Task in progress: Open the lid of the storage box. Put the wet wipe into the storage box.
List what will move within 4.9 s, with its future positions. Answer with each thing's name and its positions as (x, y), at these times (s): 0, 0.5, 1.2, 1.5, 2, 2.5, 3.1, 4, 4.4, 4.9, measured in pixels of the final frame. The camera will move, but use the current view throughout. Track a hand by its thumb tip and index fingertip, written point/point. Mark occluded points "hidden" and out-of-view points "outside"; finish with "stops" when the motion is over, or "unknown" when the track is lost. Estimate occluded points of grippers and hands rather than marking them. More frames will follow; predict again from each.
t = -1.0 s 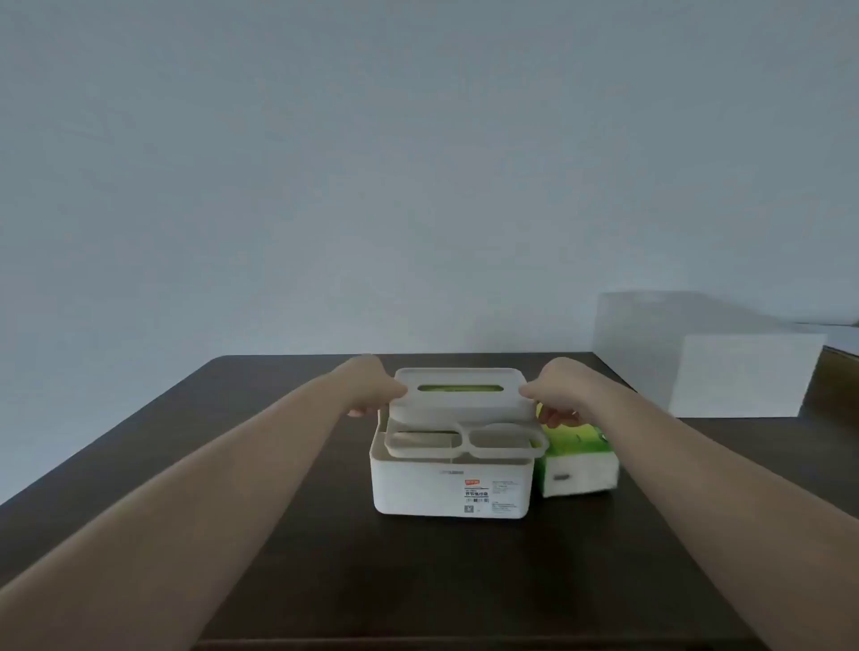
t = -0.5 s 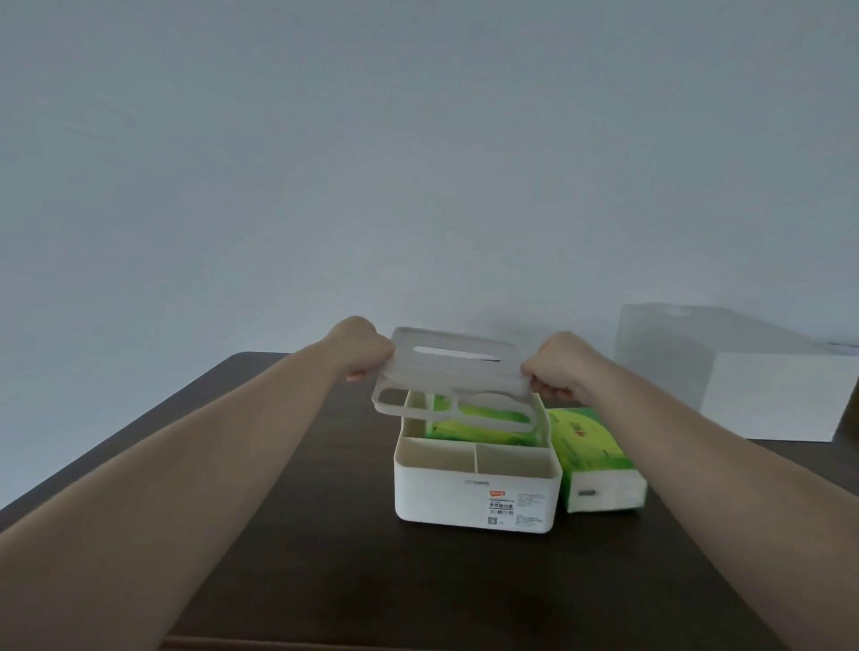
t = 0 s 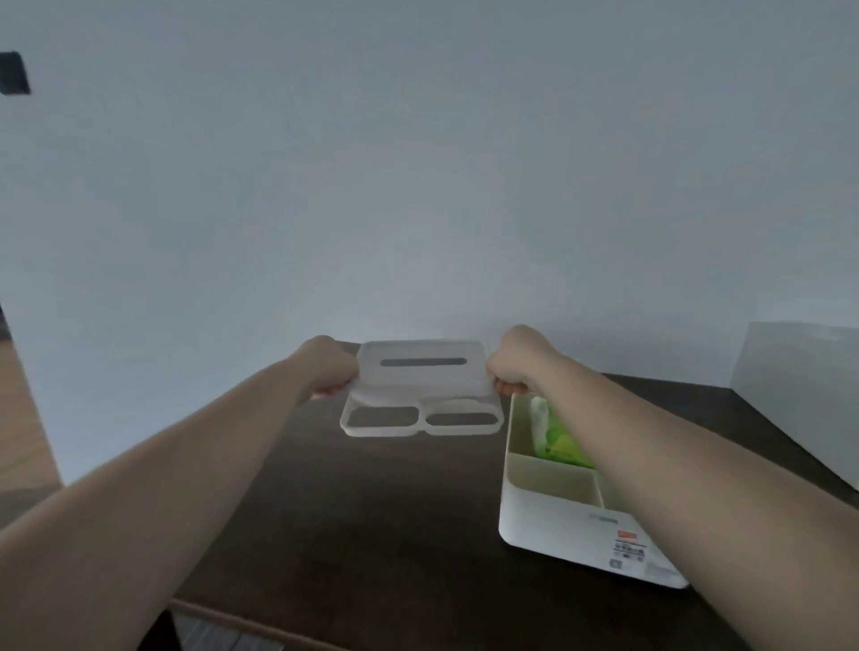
white slotted box lid: (423, 387) (384, 444) (407, 461) (407, 461) (407, 461) (407, 461) (407, 461) (407, 461) (407, 461) (389, 455)
thin green wipe pack: (560, 436) (560, 436) (560, 436) (560, 436) (604, 437) (597, 333) (549, 385) hidden hidden (553, 385)
thick green wipe pack with white ends: (741, 507) (741, 507) (741, 507) (741, 507) (741, 507) (748, 513) (704, 385) (596, 432) (599, 439) (599, 439)
left hand: (343, 377)/(348, 379) (303, 434)/(309, 439) (372, 394)/(373, 402) (501, 380)/(490, 397) (546, 411)/(541, 403) (555, 318)/(551, 319) (523, 373)/(520, 378) (461, 388)/(460, 390) (369, 390)/(363, 399) (331, 424)/(331, 429)
right hand: (498, 382)/(496, 384) (450, 422)/(453, 434) (477, 387)/(472, 403) (616, 373)/(607, 385) (679, 455)/(695, 440) (672, 479)/(693, 425) (660, 383)/(666, 312) (582, 457)/(537, 387) (489, 373)/(486, 367) (431, 436)/(443, 435)

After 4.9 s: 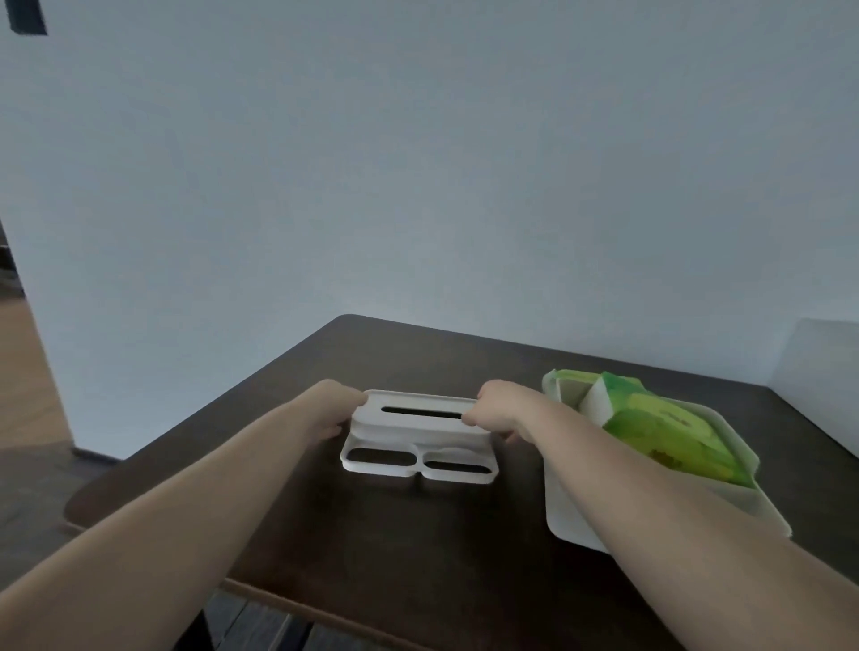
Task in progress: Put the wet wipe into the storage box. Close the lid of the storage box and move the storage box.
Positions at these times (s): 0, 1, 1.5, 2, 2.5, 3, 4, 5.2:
white slotted box lid: (419, 435) (571, 367) (648, 426) (646, 438) (636, 435) (628, 438) (646, 437) (758, 393)
white storage box with compartments: (591, 499) (591, 499) (591, 499) (591, 499) (591, 499) (591, 499) (622, 498) (730, 445)
thick green wipe pack with white ends: (667, 432) (667, 432) (667, 432) (667, 432) (667, 432) (667, 432) (667, 432) (787, 378)
left hand: (363, 399)/(360, 405) (521, 319)/(498, 322) (595, 381)/(585, 384) (559, 395)/(562, 398) (585, 370)/(567, 367) (588, 380)/(576, 376) (557, 467)/(567, 475) (677, 406)/(679, 422)
right hand: (470, 418)/(480, 417) (654, 354)/(668, 372) (755, 432)/(774, 445) (743, 448)/(765, 461) (709, 410)/(725, 433) (692, 405)/(683, 417) (697, 449)/(745, 416) outside

